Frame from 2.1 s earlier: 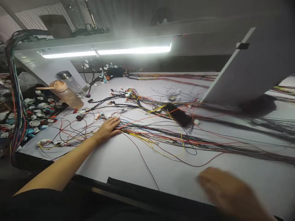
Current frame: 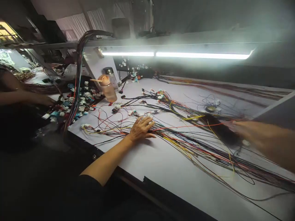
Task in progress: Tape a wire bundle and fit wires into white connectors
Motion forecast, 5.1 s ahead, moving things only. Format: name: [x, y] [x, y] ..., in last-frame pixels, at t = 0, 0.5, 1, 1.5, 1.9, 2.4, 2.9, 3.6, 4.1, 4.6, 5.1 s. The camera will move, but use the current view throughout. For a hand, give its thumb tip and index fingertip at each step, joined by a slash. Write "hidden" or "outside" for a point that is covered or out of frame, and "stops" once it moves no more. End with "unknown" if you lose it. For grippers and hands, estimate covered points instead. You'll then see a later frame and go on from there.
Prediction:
red, black and yellow wire bundle with white connectors: [150, 131] [134, 135] [141, 135] [141, 147] [132, 146] [126, 143] [131, 145] [151, 151] [149, 152] [160, 157] [144, 153]
left hand: [156, 136]/[155, 123] [101, 145]/[103, 140] [96, 144]/[101, 142] [96, 146]/[99, 144] [89, 129]/[83, 133] [67, 111]/[66, 111] [93, 124]/[95, 126] [118, 147]/[122, 143] [120, 143]/[122, 140] [131, 151]/[135, 149] [114, 148]/[122, 146]

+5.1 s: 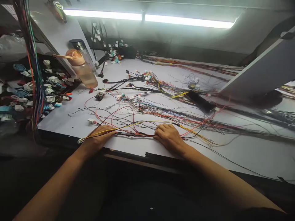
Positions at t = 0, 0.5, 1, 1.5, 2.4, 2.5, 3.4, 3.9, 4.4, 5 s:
red, black and yellow wire bundle with white connectors: [141, 134] [143, 134] [143, 129] [145, 132] [146, 126] [146, 128] [129, 132] [127, 131] [131, 129] [131, 128]
left hand: [109, 136]/[117, 133] [111, 140]/[115, 130] [108, 136]/[114, 127] [78, 116]/[88, 116] [96, 122]/[98, 128] unknown
right hand: [155, 135]/[158, 135] [157, 137]/[158, 133] [107, 137]/[106, 111] [107, 140]/[114, 133] [73, 117]/[80, 119] [77, 120]/[77, 119] [121, 116]/[125, 117] [124, 119]/[127, 120] [120, 86]/[117, 84] [117, 93]/[118, 94]

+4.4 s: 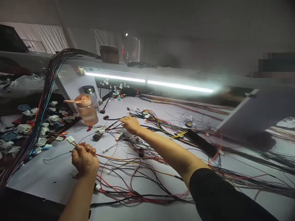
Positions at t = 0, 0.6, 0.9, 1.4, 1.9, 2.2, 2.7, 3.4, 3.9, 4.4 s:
red, black and yellow wire bundle with white connectors: [131, 183] [132, 184] [134, 185] [134, 184] [136, 176] [136, 170] [135, 170] [134, 186] [125, 196] [148, 190]
left hand: [83, 141]/[83, 145] [98, 138]/[101, 139] [100, 137]/[102, 139] [100, 137]/[102, 139] [98, 136]/[100, 139] [96, 135]/[97, 139] [96, 135]/[97, 138] [96, 138]/[99, 137] [93, 156]/[96, 151] [90, 174]/[91, 169]
right hand: [123, 126]/[120, 123] [119, 133]/[120, 133] [120, 133]/[120, 134] [125, 128]/[122, 126] [145, 121]/[143, 120] [146, 121]/[143, 118] [146, 122]/[144, 122] [84, 133]/[91, 138] [87, 157]/[87, 148] [96, 181]/[101, 185]

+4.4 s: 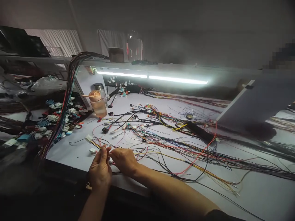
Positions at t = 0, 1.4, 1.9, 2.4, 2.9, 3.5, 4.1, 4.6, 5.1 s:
red, black and yellow wire bundle with white connectors: [150, 164] [152, 167] [139, 163] [150, 165] [152, 166] [149, 171] [147, 169] [156, 169] [156, 168]
black tape roll: [189, 116] [189, 116] [189, 116] [176, 119] [159, 122] [126, 143] [125, 145] [128, 148] [122, 144]
right hand: [109, 155]/[113, 159] [113, 158]/[115, 162] [136, 147]/[139, 147] [181, 125]/[183, 127] [158, 123]/[158, 128] [126, 145]/[129, 149] [126, 148]/[127, 150] [135, 153]/[129, 156] [129, 151]/[132, 150]

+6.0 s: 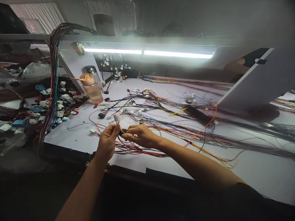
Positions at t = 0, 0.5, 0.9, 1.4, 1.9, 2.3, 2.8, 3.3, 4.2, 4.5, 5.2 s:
red, black and yellow wire bundle with white connectors: [145, 149] [140, 147] [138, 146] [137, 146] [133, 145] [144, 139] [144, 145] [144, 145] [148, 145] [149, 145] [152, 144]
black tape roll: [123, 133] [118, 127] [113, 127] [109, 131] [92, 124] [91, 126] [98, 130] [118, 126] [103, 139] [104, 140] [129, 133]
left hand: [120, 126]/[120, 128] [115, 126]/[110, 121] [110, 124]/[106, 122] [109, 125]/[106, 122] [107, 112]/[102, 109] [102, 105]/[96, 103] [102, 108]/[96, 108] [100, 118]/[95, 118] [106, 124]/[100, 122] [107, 121]/[99, 120] [107, 128]/[100, 125]
right hand: [123, 137]/[128, 142] [119, 127]/[123, 130] [114, 127]/[124, 130] [111, 132]/[112, 137] [100, 126]/[97, 128] [97, 135]/[101, 126] [88, 141]/[92, 140] [122, 122]/[116, 128] [118, 127]/[117, 137] [111, 138]/[105, 133] [128, 129]/[130, 130]

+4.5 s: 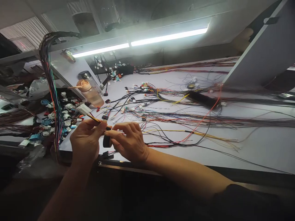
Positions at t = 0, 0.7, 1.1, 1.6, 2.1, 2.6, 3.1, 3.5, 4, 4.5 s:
red, black and yellow wire bundle with white connectors: [152, 139] [154, 138] [155, 136] [158, 137] [157, 138] [156, 138] [156, 136] [160, 136] stops
black tape roll: [107, 141] [131, 130] [124, 132] [120, 130] [121, 141] [129, 129] [124, 132] [122, 139] [133, 134] [131, 132]
left hand: [106, 123]/[99, 123] [107, 130]/[101, 128] [116, 136]/[112, 136] [110, 127]/[106, 129] [111, 125]/[106, 127] [115, 134]/[112, 128] [119, 137]/[117, 140] [116, 130]/[115, 131] [119, 135]/[118, 138] [122, 136]/[121, 137]
right hand: [114, 138]/[107, 134] [129, 127]/[132, 127] [127, 131]/[127, 131] [128, 131]/[123, 126] [124, 136]/[123, 133] [130, 127]/[133, 128] [125, 133]/[130, 142] [131, 136]/[126, 131] [130, 130]/[131, 131] [130, 130]/[130, 131]

